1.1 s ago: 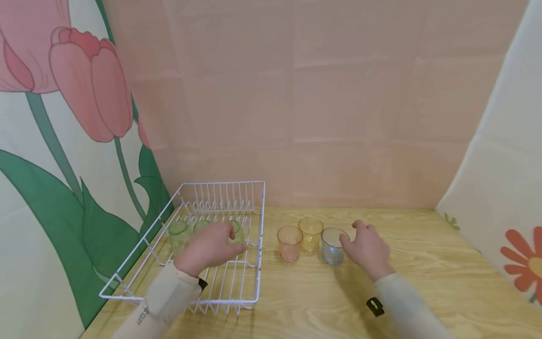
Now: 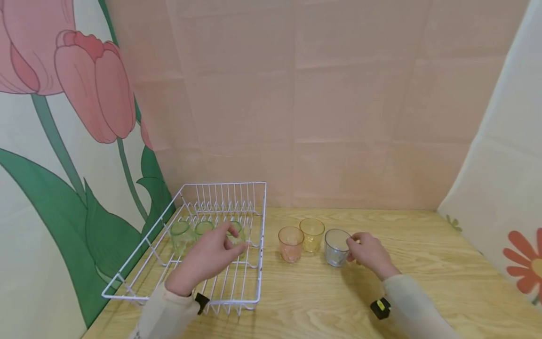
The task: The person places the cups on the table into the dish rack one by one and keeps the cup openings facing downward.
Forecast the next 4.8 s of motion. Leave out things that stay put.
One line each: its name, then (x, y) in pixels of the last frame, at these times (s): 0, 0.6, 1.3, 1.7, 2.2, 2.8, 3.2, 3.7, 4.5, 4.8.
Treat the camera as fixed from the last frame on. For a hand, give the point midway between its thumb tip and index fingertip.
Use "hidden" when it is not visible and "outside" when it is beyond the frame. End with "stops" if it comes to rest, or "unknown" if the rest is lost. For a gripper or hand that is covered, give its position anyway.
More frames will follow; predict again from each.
blue transparent cup: (337, 248) (331, 238) (305, 249) (302, 253) (303, 259) (303, 264) (301, 262) stops
left hand: (258, 242) (278, 249) (305, 245) (307, 247) (307, 254) (308, 260) (304, 254) stops
right hand: (364, 240) (356, 235) (331, 245) (324, 247) (324, 238) (321, 246) (320, 245) (317, 250) (316, 257) (314, 262)

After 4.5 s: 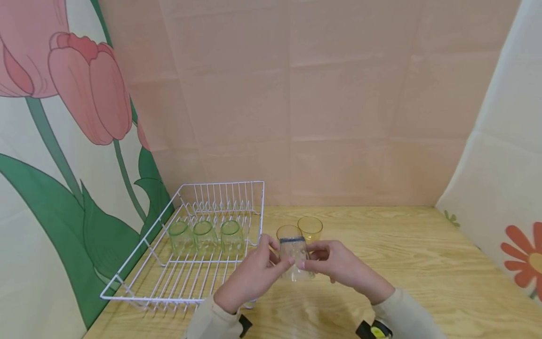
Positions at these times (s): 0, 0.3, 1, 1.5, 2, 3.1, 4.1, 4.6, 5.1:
blue transparent cup: (294, 258) (296, 259) (295, 259) (292, 264) (271, 260) (183, 247) (173, 264) (174, 260) (173, 259)
left hand: (301, 254) (301, 255) (307, 257) (308, 262) (286, 255) (195, 244) (183, 258) stops
right hand: (314, 256) (313, 260) (313, 265) (309, 272) stops

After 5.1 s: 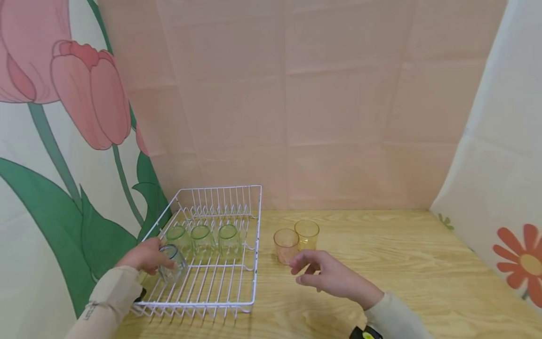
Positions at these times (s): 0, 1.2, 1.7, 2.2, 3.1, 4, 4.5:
yellow transparent cup: (307, 235) (307, 235) (307, 235) (306, 238) (314, 233) (294, 251) (293, 255)
left hand: (182, 262) (242, 256) (284, 283) (296, 281) (297, 266) (299, 240) (299, 246)
right hand: (307, 275) (328, 237) (331, 230) (330, 232) (337, 229) (320, 244) (317, 247)

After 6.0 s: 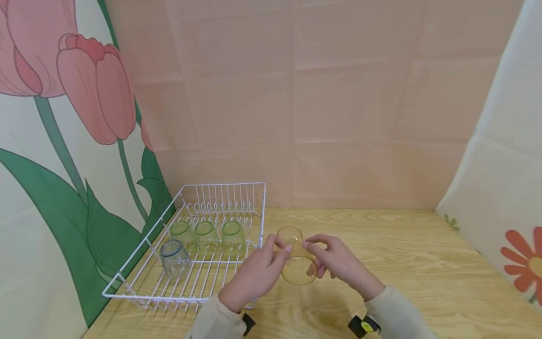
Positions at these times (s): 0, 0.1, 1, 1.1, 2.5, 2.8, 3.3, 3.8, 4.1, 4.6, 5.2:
yellow transparent cup: (298, 263) (298, 263) (297, 257) (298, 258) (287, 262) (285, 263) (248, 242) (216, 245) (209, 251) (205, 258) (202, 258)
left hand: (304, 248) (303, 247) (304, 254) (305, 255) (305, 252) (301, 254) (261, 232) (230, 238) (224, 244) (220, 253) (215, 254)
right hand: (317, 242) (316, 242) (316, 248) (315, 248) (308, 259) (305, 260) (311, 254) (313, 256) (312, 259) (310, 260) (310, 263)

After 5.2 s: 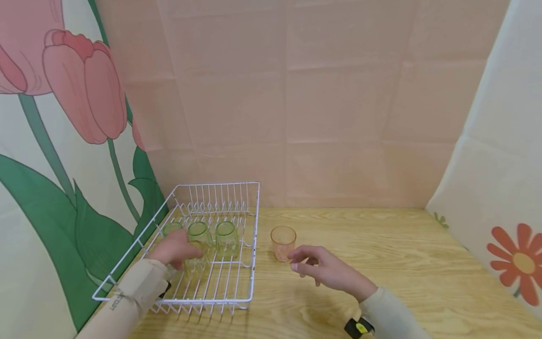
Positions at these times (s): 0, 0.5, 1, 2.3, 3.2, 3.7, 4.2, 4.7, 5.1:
left hand: (209, 255) (207, 252) (220, 244) (267, 251) (280, 250) (283, 242) (282, 242) (281, 238) (285, 236)
right hand: (304, 262) (306, 257) (313, 248) (309, 235) (303, 236) (307, 239) stops

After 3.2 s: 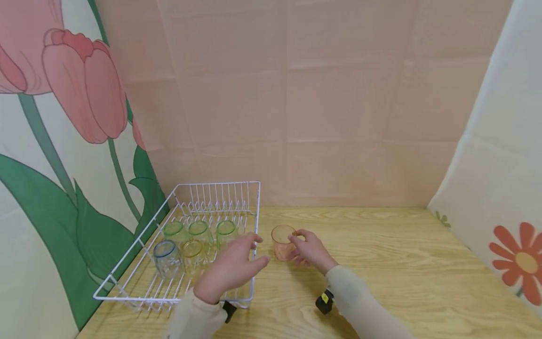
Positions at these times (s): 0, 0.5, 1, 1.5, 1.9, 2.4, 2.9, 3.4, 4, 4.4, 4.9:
left hand: (280, 250) (283, 242) (282, 241) (281, 238) (285, 236) (288, 238) (289, 238) (290, 240) (291, 239) (289, 239) (292, 243)

